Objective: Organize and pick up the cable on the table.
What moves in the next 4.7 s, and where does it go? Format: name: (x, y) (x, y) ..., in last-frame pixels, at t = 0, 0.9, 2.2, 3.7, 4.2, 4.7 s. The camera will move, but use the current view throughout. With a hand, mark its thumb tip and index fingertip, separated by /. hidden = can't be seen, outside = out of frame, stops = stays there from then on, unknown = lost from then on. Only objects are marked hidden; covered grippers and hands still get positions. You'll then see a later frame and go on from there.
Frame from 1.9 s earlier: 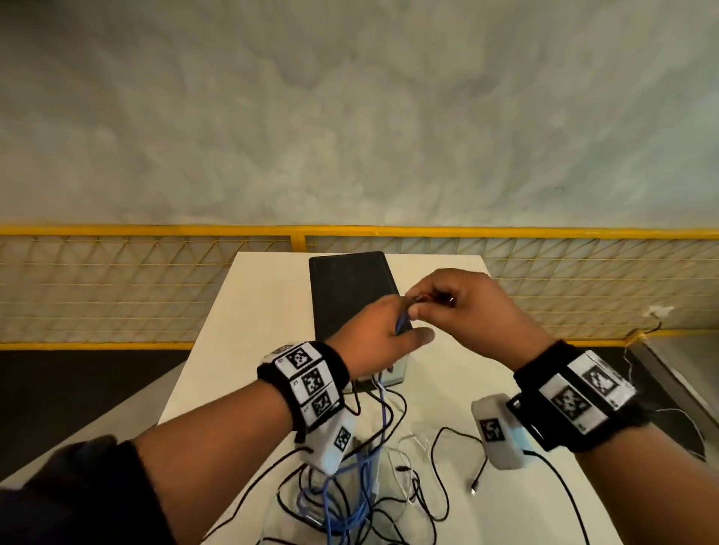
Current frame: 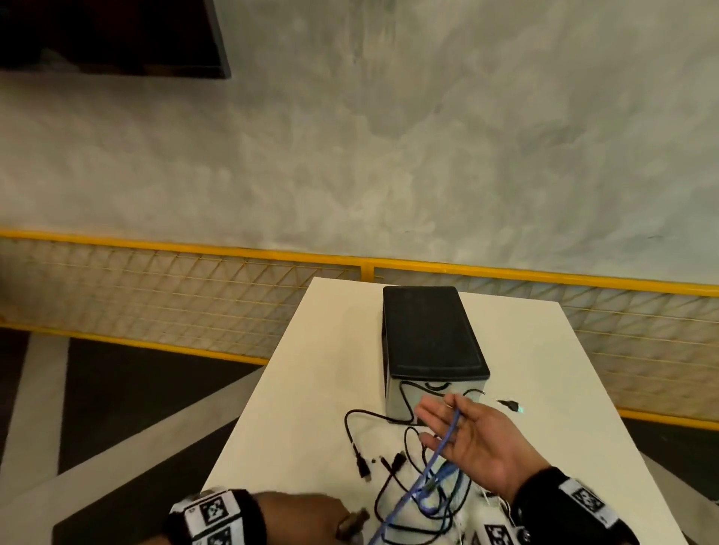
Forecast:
blue cable: (427, 478) (455, 508) (406, 514) outside (397, 500) (413, 495)
thick black HDMI cable: (391, 494) (391, 494) (391, 494) (391, 494) (440, 535) (448, 530)
left hand: (381, 501)/(378, 519) (408, 495)/(387, 510) (441, 423)/(429, 425) (383, 357)/(416, 397) (406, 366)/(446, 431) (420, 369)/(462, 427)
right hand: (455, 400)/(443, 403) (461, 394)/(440, 395) (436, 412)/(423, 419) (470, 511)/(470, 527) (444, 510)/(459, 509) (458, 500)/(473, 520)

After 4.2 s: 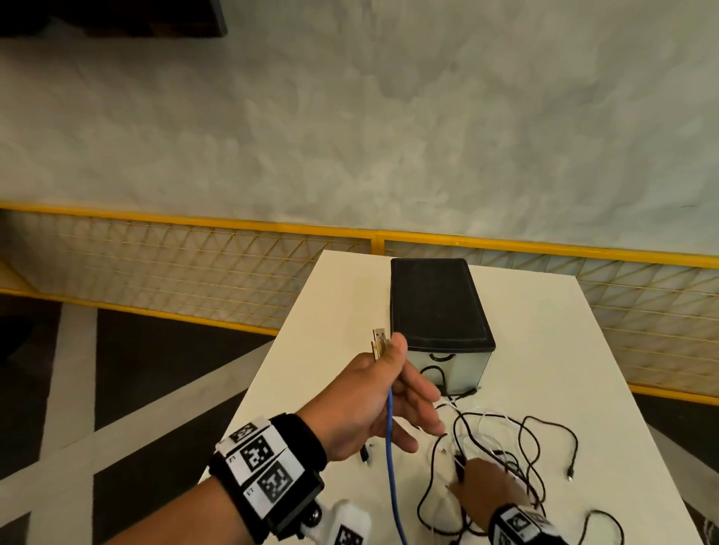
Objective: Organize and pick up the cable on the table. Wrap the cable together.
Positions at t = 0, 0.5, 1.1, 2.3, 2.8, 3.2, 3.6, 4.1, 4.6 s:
blue cable: (390, 461) (407, 457) (417, 468) (385, 433) (372, 518) (327, 542) (362, 502) (369, 522) (333, 427)
thick black HDMI cable: (438, 494) (447, 492) (496, 433) (452, 430) (462, 512) (428, 541) outside (448, 507) (411, 420)
thin white cable: (483, 444) (483, 444) (483, 444) (483, 444) hidden hidden hidden (454, 394) (467, 406)
left hand: (403, 335)/(442, 398) (418, 338)/(460, 395) (449, 359)/(463, 370) (390, 288)/(403, 322) (426, 404)/(418, 440) (415, 460)/(398, 484) (444, 437)/(430, 437) outside/(368, 539) (391, 314)/(351, 326)
right hand: (444, 473)/(459, 472) (458, 464)/(472, 483) (470, 395)/(469, 401) (474, 411)/(478, 437) (465, 390)/(456, 404) (459, 390)/(437, 395) (451, 399)/(418, 403) (481, 390)/(465, 384) (472, 407)/(466, 398)

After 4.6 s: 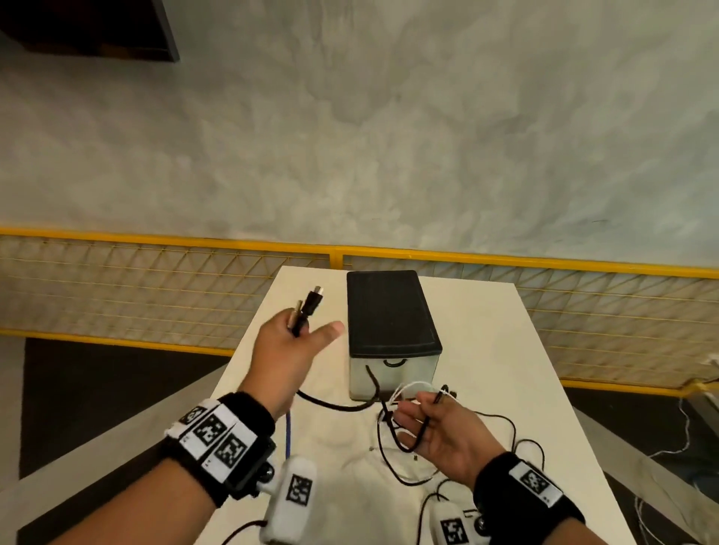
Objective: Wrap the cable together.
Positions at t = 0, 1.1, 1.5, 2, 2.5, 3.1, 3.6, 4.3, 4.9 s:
blue cable: (288, 433) (272, 533) (276, 536) (281, 540) (316, 507) (314, 509) (332, 485) (349, 460) (341, 441)
thick black HDMI cable: (348, 407) (388, 451) (352, 505) (394, 468) (380, 447) (335, 529) (372, 508) (383, 464) (374, 454)
black USB cable: hidden hidden hidden hidden hidden (401, 443) (401, 443) (406, 421) (408, 405)
thin white cable: (407, 399) (403, 438) (399, 398) (409, 452) stops
left hand: (342, 322)/(304, 335) (366, 522)/(353, 513) (395, 442)/(382, 436) (368, 530)/(364, 519) (390, 424)/(374, 427) (378, 421)/(347, 420) (370, 368)/(352, 401) (374, 355)/(395, 391) (365, 351)/(382, 360)
right hand: (422, 406)/(415, 398) (430, 397)/(421, 396) (393, 420)/(385, 416) (422, 402)/(413, 403) (402, 410)/(380, 409) (413, 473)/(410, 477) (430, 523)/(426, 534) (434, 399)/(427, 399) (437, 382)/(433, 381)

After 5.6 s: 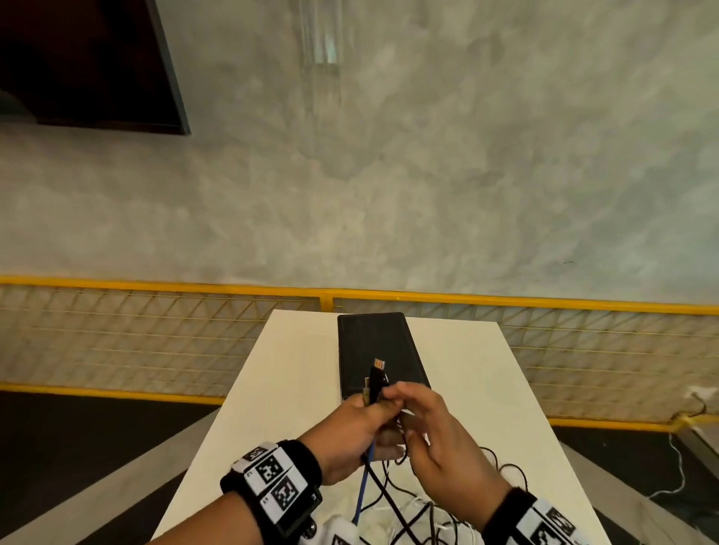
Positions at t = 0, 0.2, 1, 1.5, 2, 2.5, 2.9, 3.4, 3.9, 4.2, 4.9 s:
blue cable: (363, 485) (359, 495) hidden hidden hidden (349, 525) outside outside outside outside outside
thick black HDMI cable: (388, 500) (386, 504) (338, 471) (374, 420) (350, 526) (378, 540) outside outside outside outside outside
black USB cable: (399, 461) (388, 466) (377, 457) (359, 495) (403, 467) (398, 501) (402, 503) (382, 544) (362, 507) (373, 501) (380, 495)
thin white cable: hidden hidden hidden hidden (416, 420) (424, 418) (403, 414) (396, 425) (387, 422) stops
left hand: (403, 397)/(412, 404) (396, 397)/(406, 409) (378, 480)/(355, 504) (387, 443)/(378, 440) (322, 506)/(329, 518) (400, 443)/(399, 437) outside (400, 477)/(398, 472) (354, 472)/(348, 478) (364, 475)/(357, 473) (373, 480)/(364, 480)
right hand: (413, 430)/(393, 393) (405, 431)/(390, 385) (411, 393)/(401, 397) (378, 426)/(353, 428) (423, 396)/(412, 391) (385, 427)/(364, 423) (412, 431)/(404, 425) (380, 452)/(364, 451) (388, 421)/(376, 449) (388, 446)/(388, 444) (381, 468)/(397, 461)

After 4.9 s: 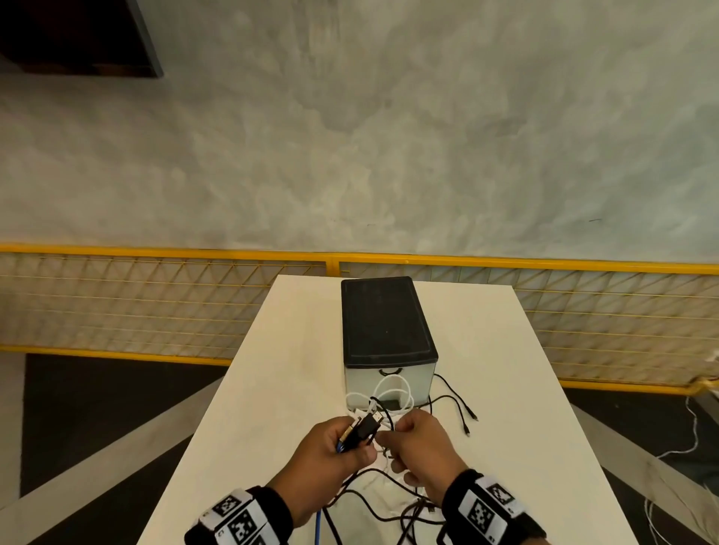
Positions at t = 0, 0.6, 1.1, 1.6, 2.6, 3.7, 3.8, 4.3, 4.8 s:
blue cable: (318, 526) hidden hidden hidden hidden outside outside outside outside
thick black HDMI cable: (334, 526) (346, 430) (375, 438) (346, 414) (397, 450) outside outside outside outside
black USB cable: (376, 472) (399, 416) (372, 497) (390, 460) (394, 532) outside outside outside (362, 540)
thin white cable: (389, 399) (403, 484) stops
left hand: (372, 452)/(362, 452) (350, 456)/(338, 458) (385, 462)/(368, 462) (361, 434)/(348, 428) (413, 492)/(410, 483) (337, 420)/(339, 457) (332, 427)/(331, 469) (347, 437)/(355, 470) (370, 418)/(381, 453)
right hand: (382, 438)/(400, 431) (453, 399)/(459, 397) (374, 431)/(365, 453) (396, 402)/(378, 411) (390, 439)/(374, 445) outside (466, 537)/outside outside/(466, 532) outside

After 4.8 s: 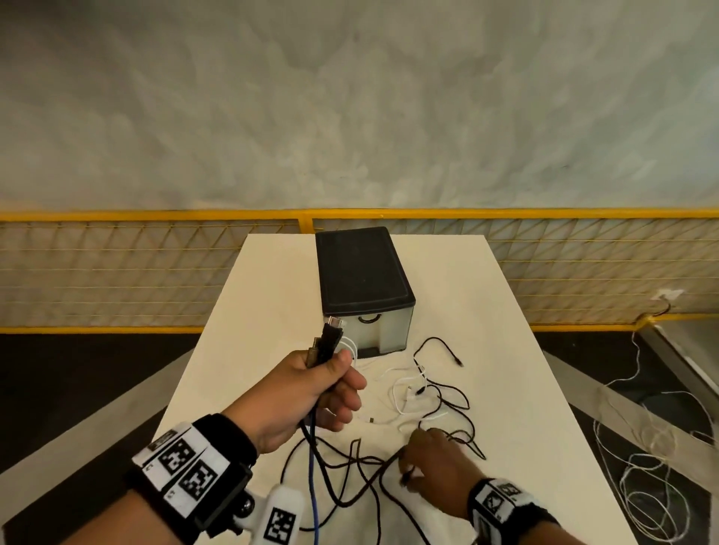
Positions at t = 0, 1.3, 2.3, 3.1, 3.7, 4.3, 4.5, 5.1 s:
blue cable: (311, 472) (348, 428) (326, 462) (329, 472) (316, 489) (299, 474) (308, 466) (313, 455)
thick black HDMI cable: (337, 494) (366, 417) (350, 468) (353, 464) (341, 499) (335, 493) (342, 488) (346, 474)
black USB cable: (348, 461) (365, 437) (372, 443) (364, 453) (361, 487) (342, 461) (349, 456) (350, 450)
black cable: (410, 478) (382, 380) (396, 440) (376, 431) (403, 435) (394, 493) (401, 473) (397, 413)
left hand: (351, 351)/(363, 384) (351, 319)/(365, 332) (391, 380)/(391, 378) (390, 382)/(391, 375) (365, 386)/(359, 395) (344, 362)/(347, 370) (346, 353)/(361, 374) (342, 353)/(356, 376)
right hand: (407, 482)/(404, 472) (386, 351)/(373, 361) (386, 338)/(359, 350) (374, 353)/(347, 360) (395, 358)/(383, 363) (452, 461)/(456, 465) (455, 400)/(452, 403) (415, 368)/(407, 365)

